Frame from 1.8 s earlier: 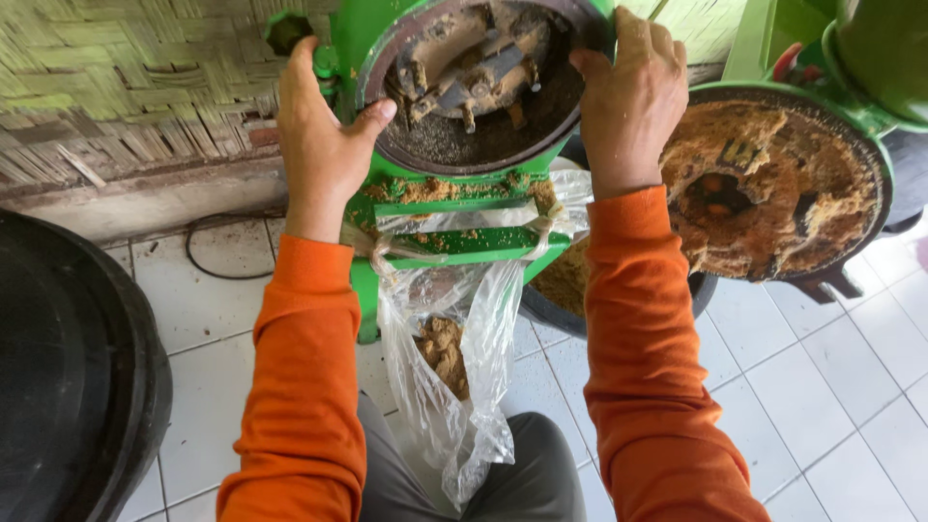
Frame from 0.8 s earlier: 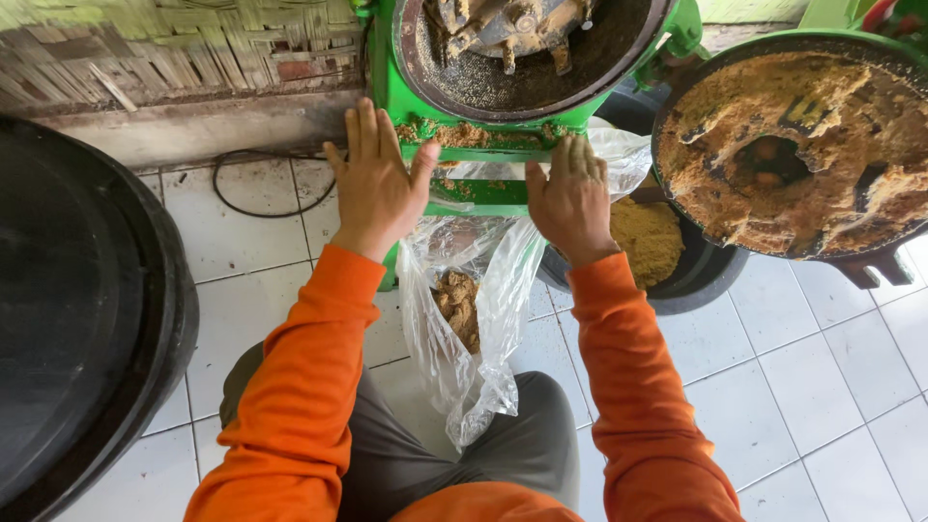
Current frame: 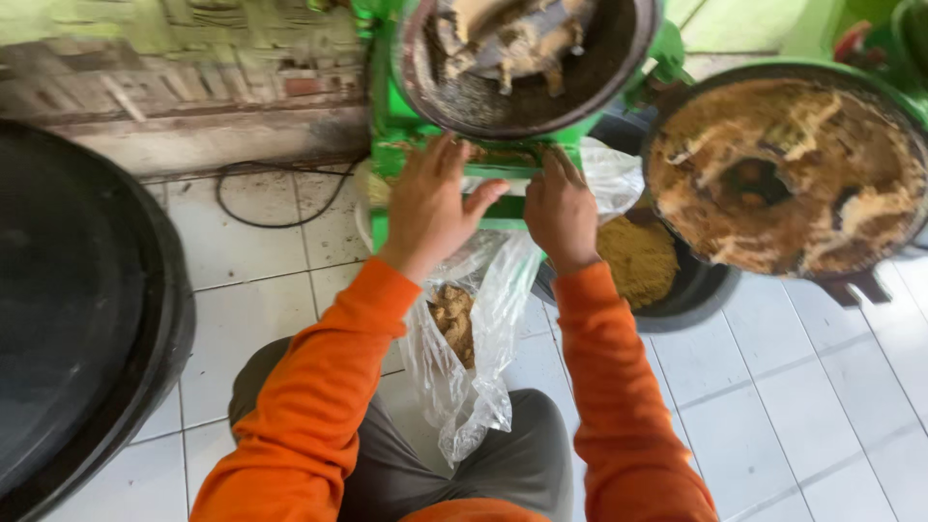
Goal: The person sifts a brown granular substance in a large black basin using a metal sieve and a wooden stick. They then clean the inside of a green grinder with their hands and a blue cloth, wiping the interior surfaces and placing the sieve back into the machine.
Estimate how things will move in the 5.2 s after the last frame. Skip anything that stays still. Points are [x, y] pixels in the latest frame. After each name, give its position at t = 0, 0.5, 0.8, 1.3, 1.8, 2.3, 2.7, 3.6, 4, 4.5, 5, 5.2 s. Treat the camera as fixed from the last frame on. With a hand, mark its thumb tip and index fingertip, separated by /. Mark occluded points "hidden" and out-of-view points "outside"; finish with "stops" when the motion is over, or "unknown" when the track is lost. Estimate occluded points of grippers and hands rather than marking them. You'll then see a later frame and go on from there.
blue cloth: hidden outside outside [467, 272] [471, 336] [370, 239] [469, 230] [566, 217] [551, 209] [456, 202] [443, 204] [413, 207]
left hand: [507, 184]/[464, 138] outside outside [457, 298]/[445, 268] [376, 300]/[405, 296] [347, 238]/[334, 207] [371, 214]/[378, 188] [425, 208]/[412, 180] [431, 217]/[410, 187] [415, 207]/[414, 177] [393, 194]/[402, 173] [348, 189]/[374, 170]
right hand: [544, 179]/[551, 150] [535, 252]/[530, 217] [479, 311]/[468, 291] [453, 308]/[443, 279] [457, 345]/[470, 307] [384, 275]/[374, 237] [459, 234]/[454, 211] [561, 212]/[587, 190] [550, 206]/[571, 190] [462, 227]/[451, 191] [447, 231]/[429, 178] [416, 241]/[400, 198]

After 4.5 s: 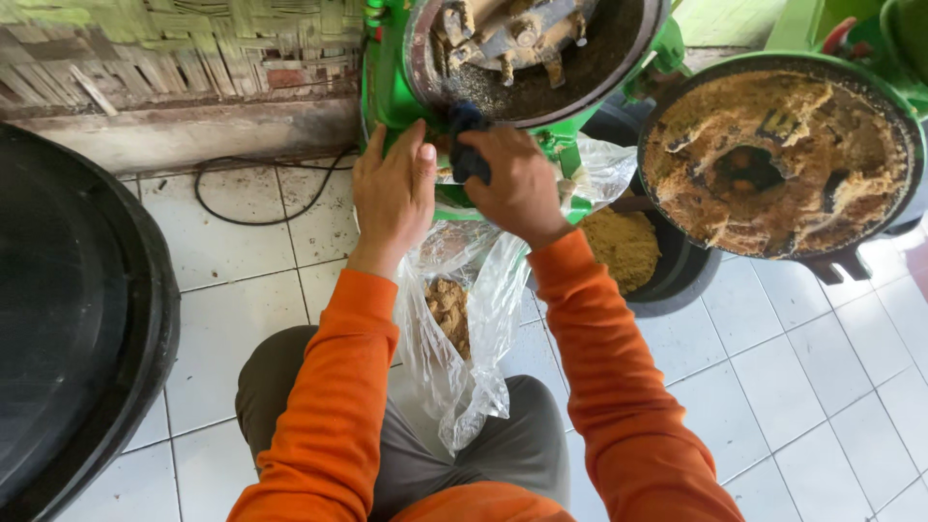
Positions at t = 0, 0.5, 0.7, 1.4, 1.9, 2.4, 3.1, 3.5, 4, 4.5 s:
blue cloth: [467, 142] [454, 144] [423, 152] [462, 213] [472, 219] [353, 102] [422, 222] [415, 214] [327, 331] [406, 290]
left hand: [427, 149]/[421, 122] [405, 135]/[408, 120] [359, 131]/[379, 118] [359, 142]/[380, 131] [369, 149]/[378, 145] [366, 94]/[365, 91] [340, 210]/[366, 170] [326, 202]/[332, 159] [117, 212]/[94, 155] [351, 219]/[345, 198]
right hand: [473, 169]/[461, 132] [459, 173]/[438, 119] [427, 187]/[409, 144] [440, 189]/[446, 173] [445, 171]/[459, 155] [515, 303]/[508, 261] [530, 285]/[541, 235] [527, 223]/[525, 201] [495, 277]/[484, 262] [473, 161]/[441, 160]

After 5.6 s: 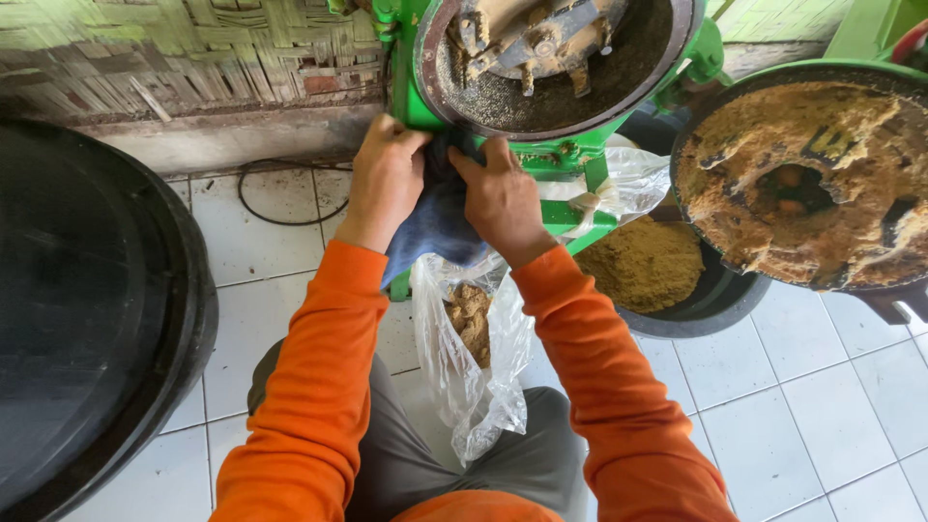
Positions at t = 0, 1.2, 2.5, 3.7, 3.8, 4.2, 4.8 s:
blue cloth: [438, 215] [467, 211] [456, 219] [437, 225] stops
left hand: [416, 146]/[429, 130] [443, 148]/[447, 136] [429, 128]/[425, 124] [540, 193]/[559, 173] [540, 192]/[560, 170] [541, 183]/[553, 163] [544, 162]/[550, 151]
right hand: [478, 170]/[456, 141] [510, 157]/[519, 155] [497, 146]/[482, 129] [586, 173]/[584, 159] [588, 169]/[580, 156] [589, 156]/[589, 144] [588, 150]/[589, 138]

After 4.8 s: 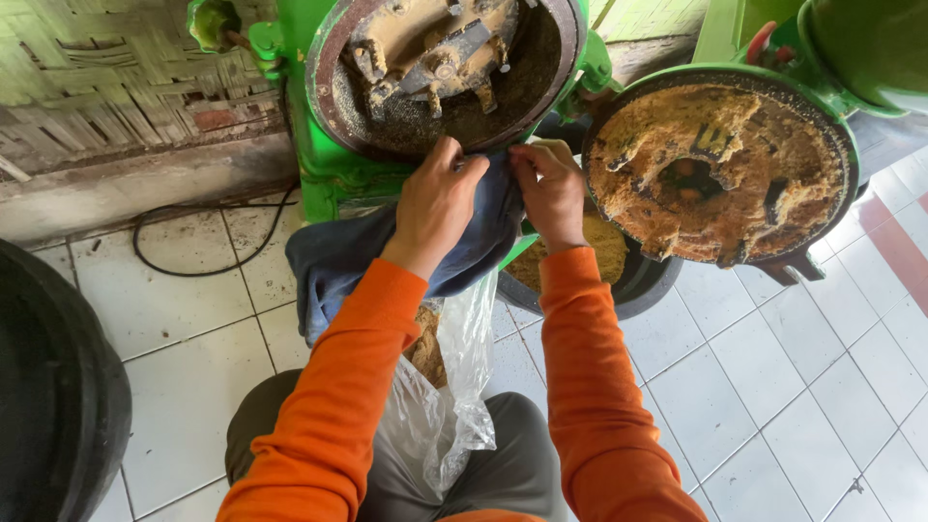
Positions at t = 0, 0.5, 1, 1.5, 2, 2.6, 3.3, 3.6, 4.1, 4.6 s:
blue cloth: [370, 249] [375, 240] [450, 242] [496, 251] [477, 272] [450, 332] [336, 276] [326, 261] [331, 256] [379, 253]
left hand: [473, 176]/[477, 164] [475, 173]/[475, 173] [441, 180]/[436, 180] [479, 240]/[460, 194] [462, 311]/[434, 283] [456, 310]/[431, 304] [266, 231]/[269, 225] [234, 208]/[243, 205] [253, 215]/[254, 210] [319, 212]/[316, 206]
right hand: [515, 158]/[515, 146] [511, 154]/[528, 153] [519, 176]/[523, 160] [536, 211]/[539, 202] [493, 181]/[498, 172] [469, 185]/[458, 173] [399, 204]/[402, 197] [350, 200]/[347, 191] [411, 202]/[411, 195] [466, 195]/[461, 184]

